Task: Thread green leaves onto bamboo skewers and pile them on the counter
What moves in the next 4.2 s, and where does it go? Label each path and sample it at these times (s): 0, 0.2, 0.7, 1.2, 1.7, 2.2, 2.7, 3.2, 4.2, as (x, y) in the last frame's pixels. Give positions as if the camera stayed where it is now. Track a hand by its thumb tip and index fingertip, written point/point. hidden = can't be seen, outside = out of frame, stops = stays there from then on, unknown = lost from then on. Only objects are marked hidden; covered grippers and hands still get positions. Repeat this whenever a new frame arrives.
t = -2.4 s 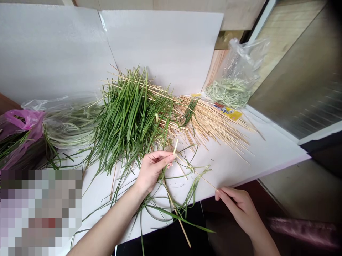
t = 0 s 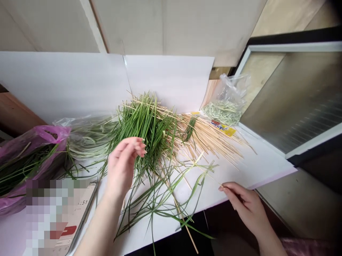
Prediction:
bamboo skewer with green leaves: (199, 166) (180, 134) (155, 98) hidden hidden hidden hidden hidden hidden
thicker bamboo skewer: (181, 214) (181, 214) (181, 214) (184, 212) (184, 214) (190, 199) (192, 196) (188, 192) (188, 192)
green chive leaf: (175, 183) (160, 158) hidden hidden hidden hidden hidden hidden hidden
green chive leaf: hidden hidden hidden hidden hidden hidden (154, 231) (154, 203) (153, 200)
left hand: (136, 143)/(141, 141) (86, 138)/(93, 138) (15, 172)/(28, 168) outside outside (104, 205)/(105, 212) (165, 196)/(165, 186) (163, 179)/(164, 181) (162, 175)/(163, 177)
right hand: (224, 189)/(220, 192) (212, 152)/(210, 159) (171, 95)/(171, 86) outside (195, 244)/outside (207, 216)/(203, 227) (215, 218)/(210, 215) (230, 172)/(228, 171) (224, 155)/(228, 158)

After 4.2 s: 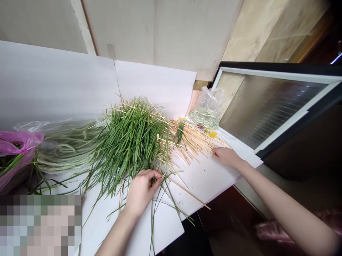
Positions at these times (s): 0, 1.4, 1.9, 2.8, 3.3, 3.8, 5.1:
bamboo skewer: hidden (180, 192) (175, 183) (178, 181) (179, 183) (177, 185) (174, 182)
green chive leaf: (153, 206) (157, 200) (156, 202) (160, 202) (159, 205) (160, 206) (161, 198)
left hand: (160, 178)/(162, 180) (156, 166)/(153, 173) (157, 168)/(160, 164) (161, 171)/(161, 171) (162, 173)/(161, 178) (162, 172)/(160, 174) (160, 171)/(158, 172)
right hand: (212, 154)/(216, 157) (208, 212)/(211, 228) (194, 193)/(197, 206) (200, 190)/(194, 194) (200, 191)/(193, 196) (197, 192)/(193, 199) (197, 192)/(187, 194)

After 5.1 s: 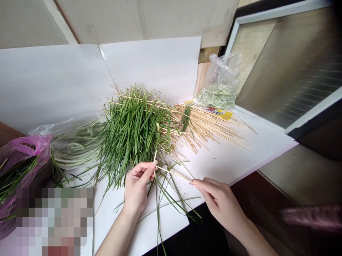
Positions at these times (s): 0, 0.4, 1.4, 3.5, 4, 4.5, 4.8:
bamboo skewer: (175, 174) (172, 176) (162, 172) hidden (188, 166) stops
green chive leaf: (158, 193) (159, 192) (175, 208) hidden (198, 191) stops
left hand: (156, 165)/(155, 165) (155, 165)/(154, 166) (175, 174)/(173, 179) (157, 151)/(158, 156) (159, 151)/(159, 157) (159, 153)/(159, 156) (161, 155)/(158, 157)

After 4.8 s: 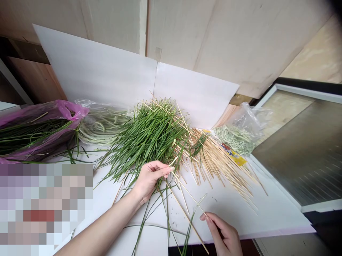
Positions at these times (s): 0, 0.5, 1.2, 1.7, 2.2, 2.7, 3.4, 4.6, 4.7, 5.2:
green chive leaf: (190, 228) (189, 227) (187, 228) (188, 229) (184, 228) (183, 232) (186, 232) stops
green chive leaf: (149, 201) (148, 201) (148, 202) (147, 205) (146, 222) (148, 220) (152, 202) (154, 202) stops
left hand: (173, 169)/(169, 170) (173, 168)/(168, 168) (172, 169)/(165, 168) (173, 167)/(172, 166) (189, 194)/(184, 195) (190, 195)/(186, 195) (172, 165)/(173, 165) (171, 164)/(174, 165) (172, 165)/(174, 166) (175, 166)/(176, 165)

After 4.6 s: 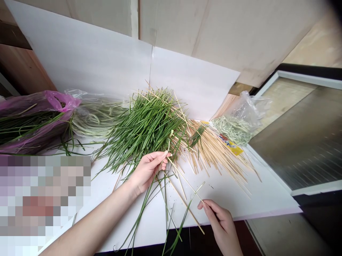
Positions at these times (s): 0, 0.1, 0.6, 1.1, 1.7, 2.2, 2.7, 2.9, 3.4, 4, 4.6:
bamboo skewer: (185, 180) (185, 180) (186, 180) (186, 181) (190, 175) (191, 176) (191, 175) stops
green chive leaf: (149, 191) (149, 191) (148, 193) (148, 193) (147, 201) (147, 212) (147, 212) (147, 212) (147, 212) (150, 196) (147, 193)
left hand: (167, 155)/(171, 155) (168, 155)/(171, 156) (171, 156)/(172, 156) (172, 158)/(170, 153) (180, 171)/(177, 164) (180, 231)/(175, 224) (173, 167)/(175, 163) (179, 180)/(179, 176) (172, 223)/(172, 217) (172, 159)/(172, 152) (167, 153)/(166, 151)
right hand: (204, 203)/(200, 212) (204, 203)/(200, 212) (204, 203)/(200, 211) (203, 203)/(199, 212) (207, 198)/(202, 204) stops

